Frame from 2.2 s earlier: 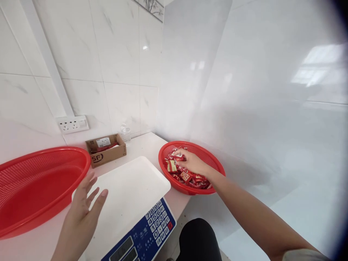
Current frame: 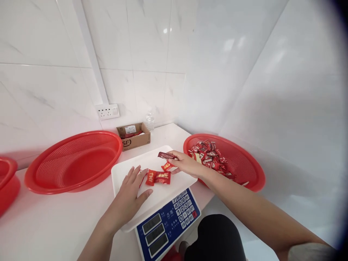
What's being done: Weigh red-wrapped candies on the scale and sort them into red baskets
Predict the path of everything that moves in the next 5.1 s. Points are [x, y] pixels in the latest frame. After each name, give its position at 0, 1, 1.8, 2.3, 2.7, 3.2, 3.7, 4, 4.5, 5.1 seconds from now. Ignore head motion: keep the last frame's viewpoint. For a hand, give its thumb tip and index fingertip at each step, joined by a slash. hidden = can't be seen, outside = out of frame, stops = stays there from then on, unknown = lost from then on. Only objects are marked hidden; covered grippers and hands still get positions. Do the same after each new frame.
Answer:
red candy with white label: hidden [135, 175] [138, 176] [143, 174] [147, 173] hidden hidden hidden hidden [138, 183]
small orange-red candy: [151, 178] [151, 178] [151, 178] [151, 178] [146, 183] [147, 182] [147, 181] [146, 184] [145, 189] [145, 186]
red candy with gold lettering: [163, 177] [163, 177] [163, 177] [160, 187] [157, 185] [161, 189] [160, 189] [159, 187] [158, 180] [156, 178]
small orange-red candy: [167, 166] [156, 170] [156, 170] [156, 170] [155, 176] [162, 171] [168, 168] [172, 172] [177, 172] [214, 167]
dark maroon candy: [166, 155] [154, 157] [144, 163] [144, 163] [144, 163] [149, 166] [149, 172] [150, 172] [150, 171] [145, 167]
left hand: [149, 187]/[147, 169] [154, 198]/[156, 184] [144, 186]/[146, 176] [149, 195]/[147, 173] [150, 194]/[145, 168] [159, 183]/[150, 159] [159, 188]/[152, 162] [165, 192]/[157, 166] [157, 172]/[153, 162] [144, 174]/[141, 162]
right hand: [168, 160]/[164, 157] [159, 160]/[152, 156] [170, 168]/[165, 159] [164, 189]/[155, 170] [159, 188]/[149, 167] [157, 172]/[153, 171] [169, 162]/[164, 156] [172, 166]/[167, 162] [177, 166]/[172, 162] [216, 165]/[212, 159]

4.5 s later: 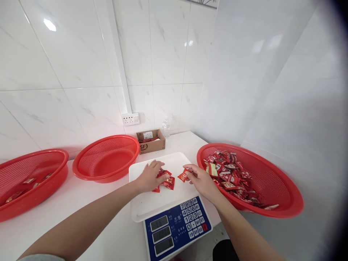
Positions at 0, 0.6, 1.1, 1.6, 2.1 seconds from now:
red candy with gold lettering: [168, 182] [167, 180] [172, 182] [170, 174] [134, 140]
small orange-red candy: [185, 175] [227, 177] [225, 179] stops
left hand: [168, 174]/[165, 165] [156, 175]/[155, 164] [174, 187]/[170, 178] [173, 178]/[169, 171] [139, 141]/[134, 139]
right hand: [187, 171]/[183, 167] [230, 176]/[228, 170] [229, 177]/[226, 171] stops

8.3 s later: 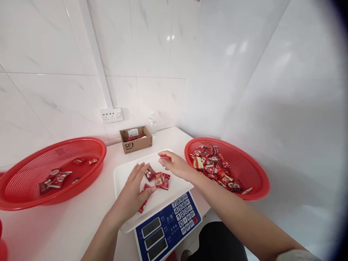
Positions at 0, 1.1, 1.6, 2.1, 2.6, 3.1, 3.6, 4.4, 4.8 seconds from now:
red candy with cream patterned panel: [165, 157] [159, 169] stops
red and gold candy: [159, 179] [159, 179] [159, 179] [159, 179] [159, 179] [159, 179] [159, 179] [159, 179] [154, 193]
red candy with white dots: [144, 199] [141, 189] [143, 186] [143, 186] [143, 186] [143, 186] [144, 187] hidden hidden
dark red candy with white circle: hidden hidden hidden hidden [224, 165] [214, 166] [183, 167] [159, 176] [159, 177]
left hand: [152, 184]/[149, 164] [147, 191]/[146, 178] [146, 188]/[147, 178] [140, 180]/[141, 174] [141, 181]/[142, 175] [142, 182]/[143, 175] [145, 186]/[148, 178] [154, 201]/[157, 190] [152, 197]/[156, 195]
right hand: [159, 160]/[157, 155] [161, 189]/[154, 176] [176, 171]/[170, 162] [224, 187]/[219, 174] [226, 171]/[221, 166] [212, 171]/[209, 165] [185, 166]/[180, 165] [161, 170]/[157, 170] [159, 176]/[156, 173]

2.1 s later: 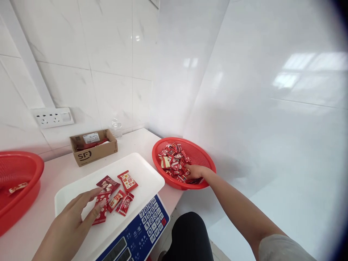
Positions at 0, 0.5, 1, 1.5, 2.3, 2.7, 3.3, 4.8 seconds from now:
red and gold candy: [116, 200] [116, 200] [116, 200] [116, 200] [116, 200] [111, 215] [104, 206] [92, 221]
red candy with white lettering: [125, 204] [125, 204] [125, 204] [125, 204] [125, 204] [125, 204] [125, 204] [119, 196]
dark red candy with white circle: hidden [186, 162] [178, 164] [149, 173] [122, 189] [123, 190] [125, 189] [134, 189]
left hand: [97, 200]/[99, 191] [99, 201]/[100, 192] [100, 202]/[102, 192] [104, 206]/[109, 194] [116, 222]/[120, 206] [113, 217]/[119, 213] [107, 208]/[115, 207] [105, 215]/[107, 196]
right hand: [187, 182]/[183, 171] [188, 167]/[184, 163] [177, 169]/[174, 164] [150, 171]/[146, 171] [124, 181]/[120, 182] [123, 189]/[118, 186] [127, 185]/[124, 185] [134, 189]/[133, 191]

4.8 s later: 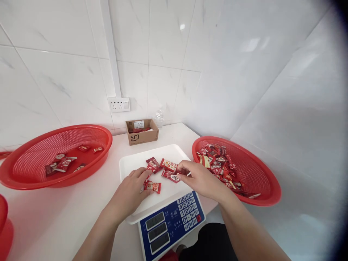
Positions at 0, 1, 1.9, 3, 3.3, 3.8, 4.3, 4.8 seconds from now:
red candy with white lettering: [170, 175] [160, 174] stops
red candy with white dots: hidden [147, 171] [148, 170] [149, 180] [149, 180] [150, 180] [148, 173] [148, 173]
dark red candy with white circle: [178, 175] [173, 164] [173, 164] [171, 168] [172, 170] [168, 173] [160, 184] [160, 188]
left hand: [152, 187]/[153, 172] [156, 184]/[157, 169] [154, 188]/[154, 169] [155, 185]/[156, 172] [155, 185]/[155, 172] [156, 185]/[156, 173] [164, 186]/[165, 179] [168, 192]/[161, 198]
right hand: [179, 174]/[178, 176] [176, 163]/[176, 164] [173, 163]/[172, 164] [175, 166]/[174, 168] [175, 168]/[175, 170] [174, 172]/[171, 173] [169, 179]/[169, 179] [165, 185]/[171, 193]

